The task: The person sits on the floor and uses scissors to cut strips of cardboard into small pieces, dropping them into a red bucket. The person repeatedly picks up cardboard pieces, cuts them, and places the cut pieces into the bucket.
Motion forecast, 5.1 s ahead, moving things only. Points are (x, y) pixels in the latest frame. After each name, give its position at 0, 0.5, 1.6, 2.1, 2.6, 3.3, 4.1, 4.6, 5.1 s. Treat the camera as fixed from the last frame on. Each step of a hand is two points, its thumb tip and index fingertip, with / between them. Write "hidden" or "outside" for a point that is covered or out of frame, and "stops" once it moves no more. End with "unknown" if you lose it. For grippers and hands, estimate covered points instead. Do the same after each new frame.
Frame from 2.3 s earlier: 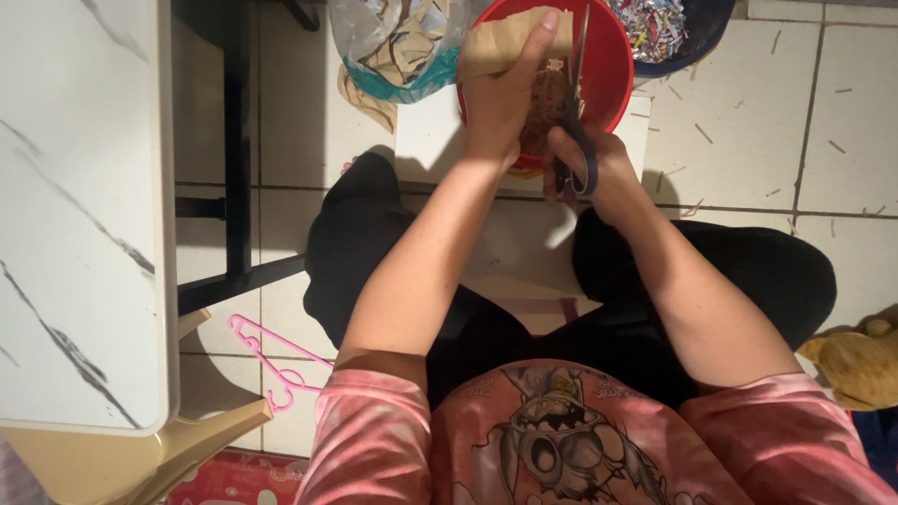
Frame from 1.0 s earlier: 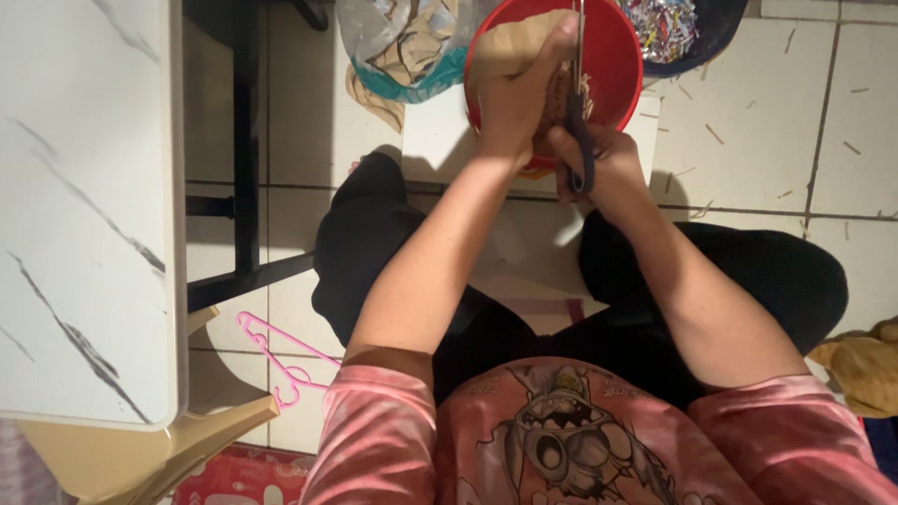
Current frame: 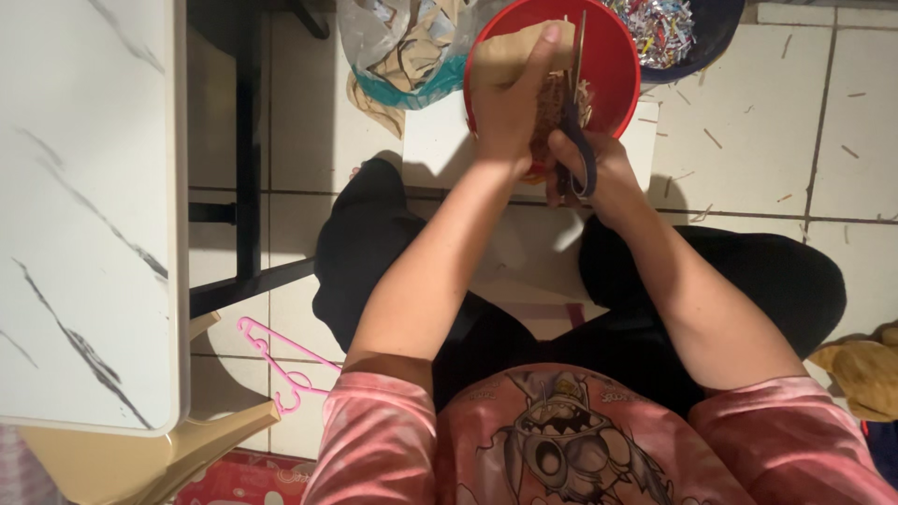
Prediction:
scissors with dark blue handles: (574, 115) (576, 110) (580, 117) (581, 112) (589, 138) outside outside outside outside
brown cardboard piece: (521, 53) (520, 51) (527, 47) (526, 52) (486, 94) (829, 3) (773, 9) (770, 3) (746, 32)
left hand: (549, 42)/(546, 46) (554, 40)/(552, 45) (553, 46)/(546, 44) (554, 51)/(554, 50) (516, 88)/(514, 80) outside outside outside (550, 61)/(567, 55)
right hand: (554, 135)/(552, 166) (553, 135)/(552, 161) (561, 137)/(555, 161) (556, 137)/(564, 163) (603, 119)/(567, 174) (876, 12)/(887, 6) (783, 26)/(793, 24) (787, 17)/(796, 17) (760, 35)/(769, 29)

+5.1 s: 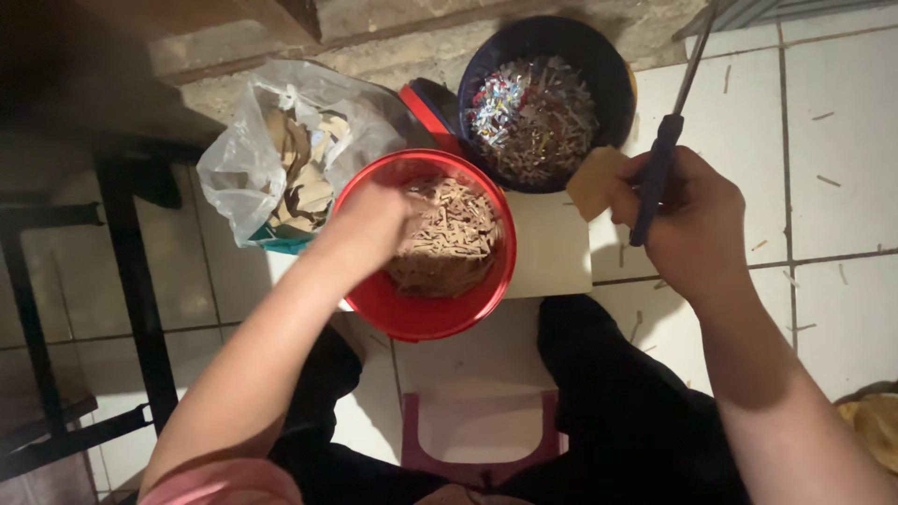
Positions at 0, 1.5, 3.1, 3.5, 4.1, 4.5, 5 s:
scissors with dark blue handles: (672, 123) (751, 98) (640, 135) (646, 129) (699, 93) (601, 143) (563, 202)
brown cardboard piece: (599, 182) (628, 142) (715, 154) (688, 145) (642, 171) (571, 240) (465, 248)
red-rimmed lid with light blue label: (428, 119) (496, 21) (371, 141) stops
dark blue Maxi Mix lid: (441, 108) hidden (499, 55) (509, 88) (527, 79) (588, 49) (588, 49)
left hand: (415, 223)/(435, 208) outside outside (544, 143)/(523, 48) (577, 142)/(563, 40) (557, 223)/(535, 145) (478, 253)/(501, 192)
right hand: (612, 189)/(627, 172) (665, 160)/(681, 151) (623, 197)/(621, 190) (628, 190)/(626, 184) (647, 158)/(653, 143) (578, 235)/(575, 208) (509, 251)/(523, 228)

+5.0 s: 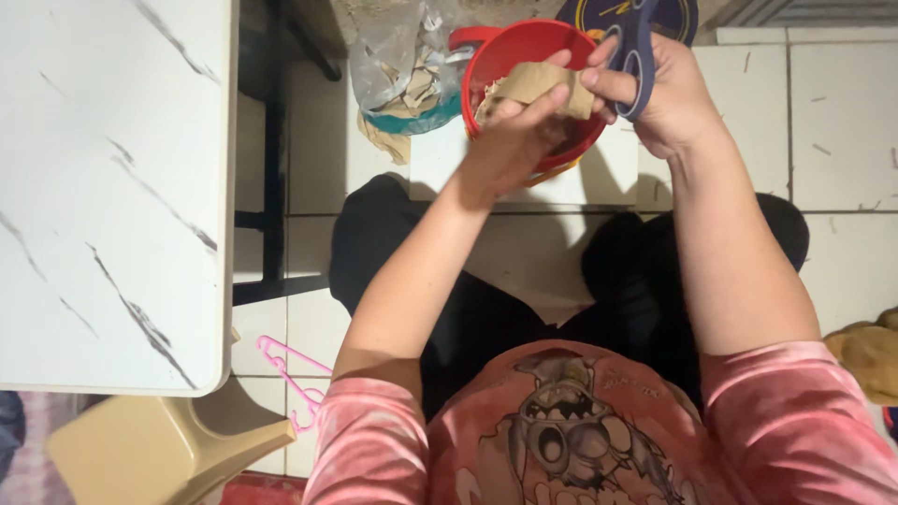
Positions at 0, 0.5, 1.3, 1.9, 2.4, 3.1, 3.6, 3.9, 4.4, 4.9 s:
scissors with dark blue handles: (638, 28) (638, 20) (546, 127) (545, 119) (584, 64) (541, 119) (536, 117) (537, 118) (543, 114) (535, 116)
brown cardboard piece: (540, 90) (509, 84) (485, 77) (479, 80) (498, 88) (477, 79) stops
left hand: (554, 88)/(568, 57) (541, 82)/(528, 98) (526, 68)/(521, 59) (525, 70)/(518, 73) (521, 87)/(526, 86) (508, 78)/(504, 69) (506, 78)/(500, 71) (504, 81)/(499, 72) (506, 83)/(502, 77) (512, 77)/(508, 72)
right hand: (586, 77)/(597, 62) (583, 81)/(588, 76) (533, 158)/(533, 176) (532, 152)/(542, 178) (554, 107)/(544, 119) (525, 153)/(530, 174) (524, 148)/(536, 179) (524, 147)/(535, 179) (530, 141)/(536, 171) (522, 145)/(532, 177)

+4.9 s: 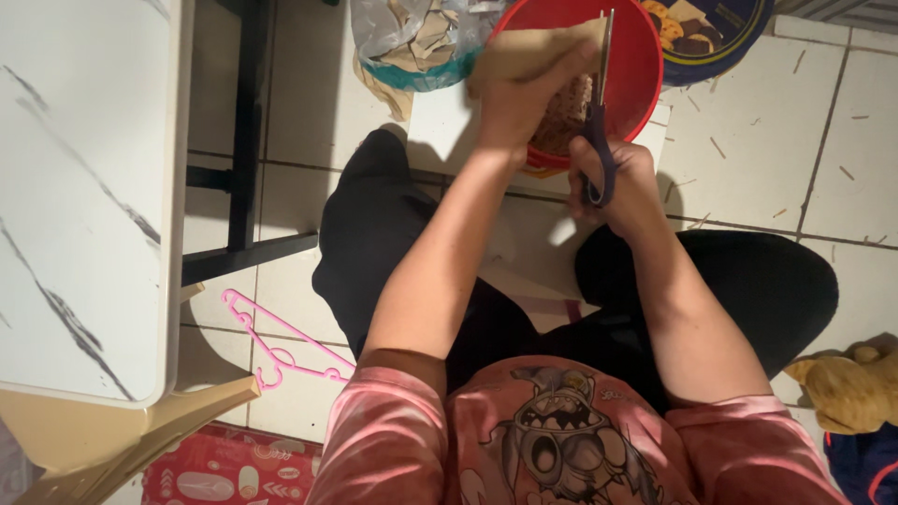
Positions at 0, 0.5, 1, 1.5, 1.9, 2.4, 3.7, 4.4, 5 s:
scissors with dark blue handles: (598, 109) (598, 109) (592, 106) (587, 110) (588, 106) (653, 43) (597, 96) (593, 98) (589, 102)
brown cardboard piece: (537, 52) (533, 46) (529, 46) (526, 49) (524, 50) (541, 73) (522, 43) stops
left hand: (584, 59)/(576, 51) (577, 53)/(568, 48) (579, 54)/(571, 43) (570, 52)/(569, 44) (575, 52)/(570, 43) (589, 83)/(585, 81) (566, 42)/(555, 31) (565, 43)/(555, 36) (572, 47)/(563, 39)
right hand: (575, 140)/(577, 177) (579, 132)/(572, 169) (568, 137)/(578, 176) (567, 138)/(565, 168) (563, 138)/(571, 173) (605, 84)/(600, 94) (571, 126)/(576, 162) (567, 126)/(573, 164) (566, 128)/(566, 157)

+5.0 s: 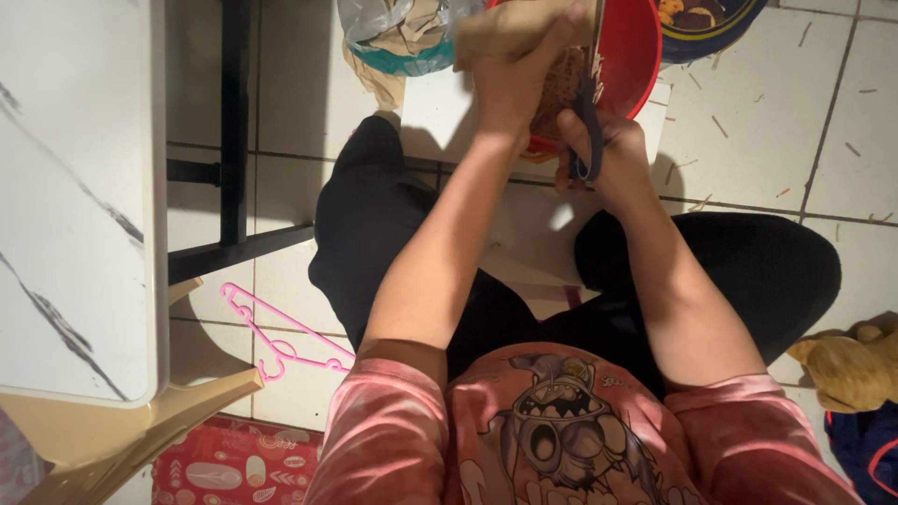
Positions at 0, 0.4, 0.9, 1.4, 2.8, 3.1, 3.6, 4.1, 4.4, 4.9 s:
scissors with dark blue handles: (588, 87) (590, 84) (586, 87) (587, 88) (615, 83) (596, 84) (596, 82) (589, 88) stops
right hand: (564, 114)/(564, 145) (564, 113)/(569, 147) (563, 111)/(564, 145) (565, 111)/(559, 146) (602, 94)/(577, 127) (573, 118)/(566, 147) (568, 111)/(572, 145) (569, 115)/(563, 148) (565, 114)/(567, 146) (563, 114)/(560, 149)

